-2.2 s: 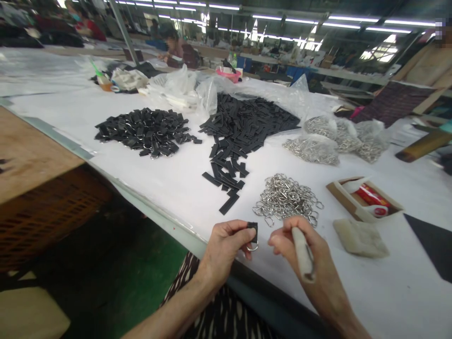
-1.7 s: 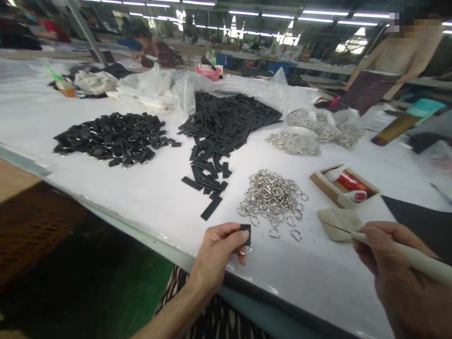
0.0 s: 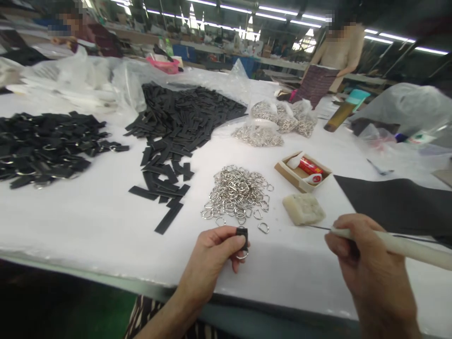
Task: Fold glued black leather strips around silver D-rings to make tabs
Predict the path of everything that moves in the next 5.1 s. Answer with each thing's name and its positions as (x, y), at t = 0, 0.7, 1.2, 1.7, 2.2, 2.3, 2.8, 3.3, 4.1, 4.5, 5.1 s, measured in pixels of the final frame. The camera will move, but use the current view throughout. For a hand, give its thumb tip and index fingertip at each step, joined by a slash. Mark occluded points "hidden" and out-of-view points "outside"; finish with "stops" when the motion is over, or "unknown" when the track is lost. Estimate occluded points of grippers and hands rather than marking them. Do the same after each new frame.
white-handled awl: (392, 245) (302, 233) (292, 218) (274, 203) (294, 187) (292, 192) (289, 222) (292, 228) (276, 237) (268, 241) (259, 257)
black leather strip: (242, 237) (239, 241) (241, 249) (241, 250) (237, 249) (236, 249) (227, 247) (218, 243) (195, 240) (70, 174) hidden
silver D-ring: (242, 253) (239, 259) (239, 266) (239, 267) (236, 266) (235, 266) (227, 266) (220, 261) (196, 256) hidden hidden
left hand: (245, 237)/(247, 246) (243, 245)/(246, 254) (245, 249)/(247, 261) (244, 249)/(246, 262) (240, 248)/(242, 261) (239, 248)/(241, 261) (230, 244)/(231, 257) (221, 241)/(219, 251) (197, 239)/(194, 239) (76, 182)/(63, 183) (170, 221)/(174, 225)
right hand: (342, 219)/(339, 230) (274, 221)/(276, 237) (262, 216)/(271, 234) (248, 207)/(261, 226) (270, 182)/(273, 203) (267, 187)/(269, 205) (259, 210)/(260, 204) (259, 216)/(259, 213) (253, 220)/(250, 214) (249, 229)/(244, 217) (246, 237)/(242, 243)

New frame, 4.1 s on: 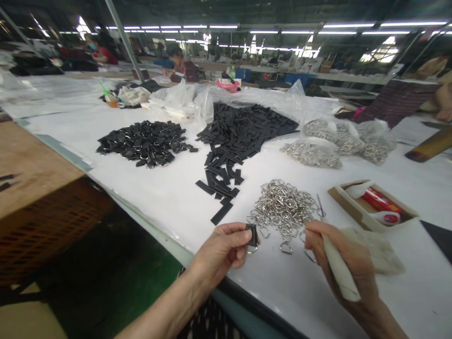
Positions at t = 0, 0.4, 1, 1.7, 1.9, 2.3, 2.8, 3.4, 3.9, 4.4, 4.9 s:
white-handled awl: (337, 263) (324, 265) (308, 277) (298, 273) (320, 266) (323, 270) (303, 279) (313, 276) (297, 285) (315, 285) (314, 261)
black leather strip: (251, 234) (177, 162) hidden hidden hidden hidden hidden hidden hidden hidden hidden
black leather strip: (222, 213) (222, 213) (228, 209) (254, 232) (261, 240) (275, 245) (280, 250) (274, 238) (269, 237) (270, 241) (276, 244)
silver D-ring: (286, 248) (286, 248) (287, 248) (285, 238) (285, 234) (290, 235) (282, 239) (273, 244) (270, 240) (275, 252) hidden
left hand: (255, 234)/(249, 234) (179, 168)/(173, 167) (226, 213)/(228, 217) (258, 234)/(261, 232) (270, 235)/(274, 238) (284, 248)/(289, 257) (291, 252)/(296, 266) (284, 255)/(279, 227) (275, 248)/(280, 235) (278, 240)/(289, 251) (286, 252)/(299, 258)
right hand: (309, 236)/(305, 229) (301, 244)/(296, 231) (295, 252)/(290, 256) (295, 246)/(283, 246) (296, 239)/(293, 235) (302, 240)/(297, 234) (298, 256)/(286, 249) (297, 254)/(293, 260) (286, 256)/(278, 267) (284, 253)/(288, 249) (285, 247)/(296, 243)

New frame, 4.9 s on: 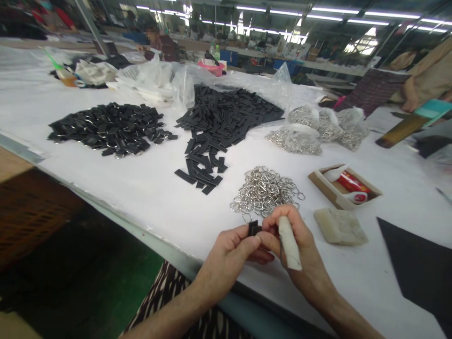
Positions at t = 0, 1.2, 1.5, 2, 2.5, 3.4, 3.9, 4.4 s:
white-handled awl: (289, 242) (289, 255) (287, 251) (288, 258) (291, 249) (288, 252) stops
left hand: (263, 237)/(275, 241) (260, 236)/(266, 251) (258, 235)/(267, 252) (256, 237)/(262, 256) (260, 238)/(265, 247) (257, 239)/(264, 249) (258, 238)/(267, 245) (258, 237)/(264, 252)

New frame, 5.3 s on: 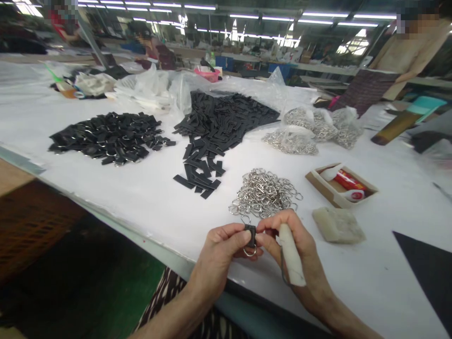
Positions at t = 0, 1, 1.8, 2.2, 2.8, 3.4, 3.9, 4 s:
white-handled awl: (290, 253) (437, 213) (399, 222) (427, 230) (374, 212) (323, 200) (311, 201) (311, 202)
black leather strip: (250, 235) (252, 230) (264, 225) (264, 226) (266, 230) (267, 231) stops
silver D-ring: (250, 251) (250, 244) (263, 238) (262, 238) (263, 243) (264, 245) stops
left hand: (253, 232)/(256, 239) (257, 227)/(259, 235) (269, 223)/(265, 228) (268, 224)/(266, 228) (267, 230)/(273, 235) (268, 233)/(274, 237) (268, 233)/(274, 240) (268, 234)/(274, 243)
right hand: (261, 234)/(267, 232) (376, 192)/(360, 198) (359, 214)/(369, 225) (368, 214)/(376, 227) (324, 204)/(337, 222) (288, 203)/(298, 217) (281, 206)/(289, 218) (280, 207)/(288, 219)

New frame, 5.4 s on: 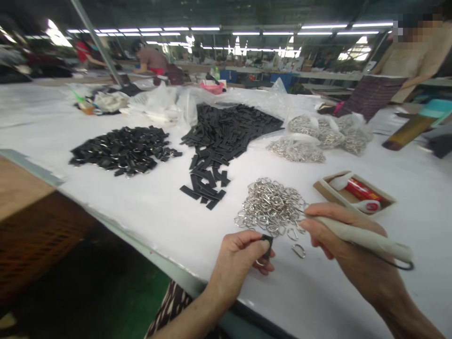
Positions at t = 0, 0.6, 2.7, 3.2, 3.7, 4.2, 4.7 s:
white-handled awl: (357, 236) (338, 240) hidden hidden (310, 240) (300, 245) (273, 253)
bunch of black leather strips: hidden (216, 148) (210, 174) (207, 181) (212, 183) (220, 178) (214, 181)
left hand: (271, 242)/(274, 252) (148, 176)/(140, 164) (226, 176)/(227, 168) (195, 171)/(189, 164) (201, 164)/(200, 161) (212, 176)/(217, 173) (216, 190)/(222, 190)

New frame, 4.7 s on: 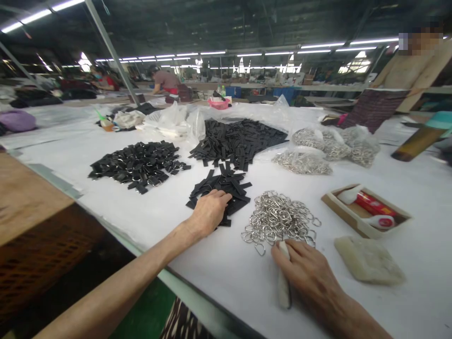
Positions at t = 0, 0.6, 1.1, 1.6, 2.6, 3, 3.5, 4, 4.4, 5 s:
white-handled awl: (284, 273) (310, 266) (331, 266) (329, 255) (330, 255) (304, 276) (321, 290) (318, 267) (319, 265) (315, 268)
black leather strip: hidden hidden (227, 202) (279, 252) (286, 256) (276, 240) (278, 243) (281, 245) (278, 247) (278, 247)
silver D-ring: hidden hidden (297, 248) (300, 243) (289, 244) (275, 237) (281, 251) (283, 251) hidden hidden
left hand: (224, 204)/(230, 204) (219, 204)/(223, 204) (231, 202)/(230, 204) (284, 255)/(285, 250) (291, 259)/(284, 233) (281, 246)/(278, 232) (283, 244)/(275, 241) (289, 253)/(292, 251) (285, 254)/(281, 255) (283, 254)/(284, 260)
right hand: (287, 251)/(275, 253) (293, 246)/(291, 244) (297, 243)/(299, 242) (305, 236)/(306, 237) (307, 237)/(303, 237) (294, 260)/(283, 265) (292, 258)/(292, 258) (293, 253)/(299, 252) (291, 251)/(298, 251) (290, 254)/(295, 250)

